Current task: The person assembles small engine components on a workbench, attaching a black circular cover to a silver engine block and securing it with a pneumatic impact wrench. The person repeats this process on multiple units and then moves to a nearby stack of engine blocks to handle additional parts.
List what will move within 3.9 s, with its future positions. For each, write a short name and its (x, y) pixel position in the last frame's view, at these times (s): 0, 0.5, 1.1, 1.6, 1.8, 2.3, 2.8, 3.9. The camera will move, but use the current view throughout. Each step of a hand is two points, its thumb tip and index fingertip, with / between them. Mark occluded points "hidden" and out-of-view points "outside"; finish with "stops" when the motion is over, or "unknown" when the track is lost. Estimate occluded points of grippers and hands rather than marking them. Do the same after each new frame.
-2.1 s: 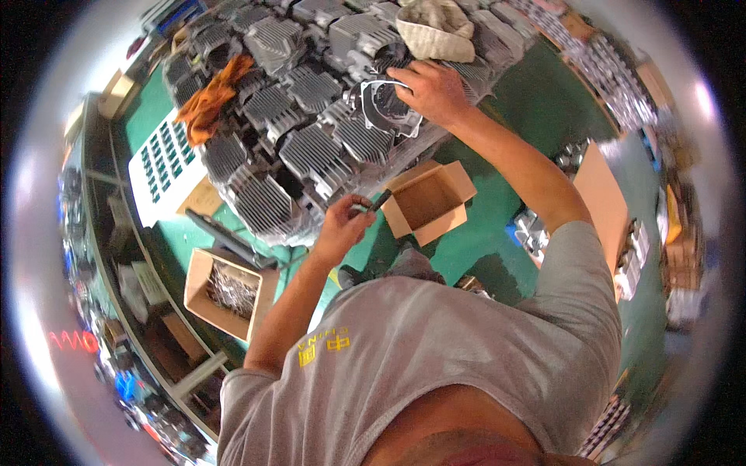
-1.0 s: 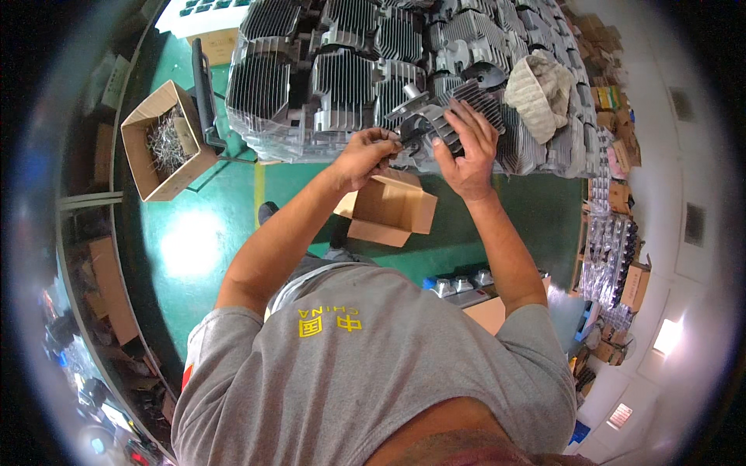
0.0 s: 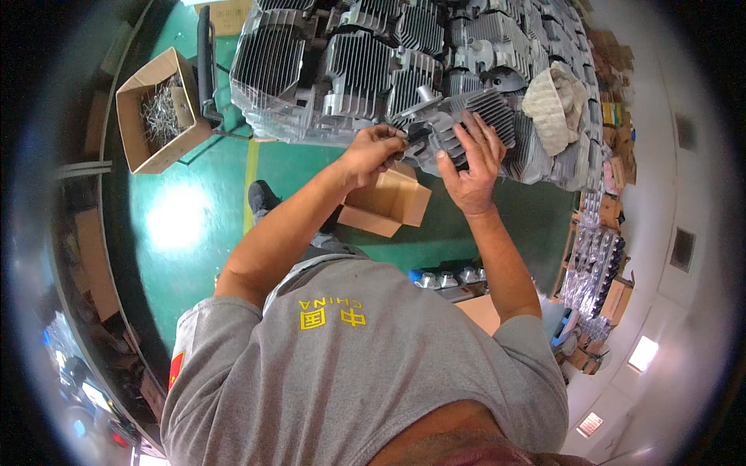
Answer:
finned metal engine cylinder: (457, 127) (453, 128) (446, 138) (446, 139) (444, 139) (437, 136) (444, 137) (445, 137)
slim black hand tool: (407, 143) (406, 142) (398, 145) (397, 140) stops
right hand: (442, 152)/(455, 127) (441, 152)/(454, 125) (450, 130)/(447, 109) (449, 126)/(447, 107) (448, 127)/(446, 108) (441, 120)/(438, 103) (444, 122)/(441, 103) (446, 121)/(444, 104)

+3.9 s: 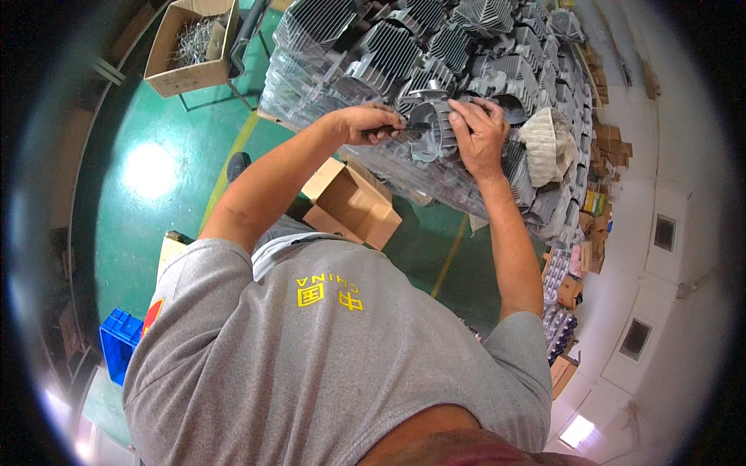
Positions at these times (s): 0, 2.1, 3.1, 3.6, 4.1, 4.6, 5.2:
finned metal engine cylinder: (445, 127) (445, 129) (447, 127) (462, 116) (462, 116) hidden hidden
slim black hand tool: (392, 128) (391, 130) (391, 130) (384, 30) (230, 70) (121, 193) hidden
small dark metal part: hidden hidden hidden hidden (307, 99) (156, 98) (60, 129)
left hand: (402, 124)/(403, 125) (398, 125)/(400, 126) (398, 137)/(396, 134) (382, 42)/(383, 35) (221, 75)/(225, 87) (125, 195)/(126, 195) unknown
right hand: (450, 115)/(452, 103) (452, 120)/(452, 107) (451, 121)/(453, 107) (480, 126)/(488, 116) (302, 102)/(305, 92) (155, 103)/(156, 102) (58, 131)/(62, 128)

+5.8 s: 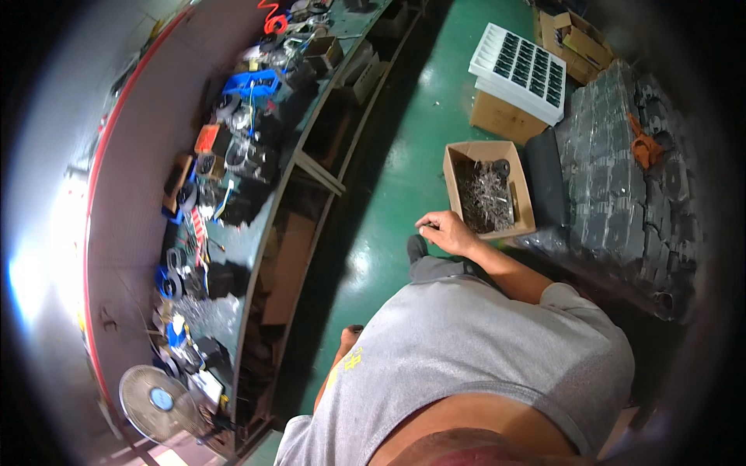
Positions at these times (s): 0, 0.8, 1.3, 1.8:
small dark metal part: (428, 225) (452, 120) (474, 54) (489, 3)
left hand: (363, 329)/(359, 326) (347, 120)/(347, 121) (428, 25)/(428, 26) outside
right hand: (419, 231)/(416, 229) (449, 119)/(452, 120) (470, 52)/(472, 55) (485, 1)/(487, 4)

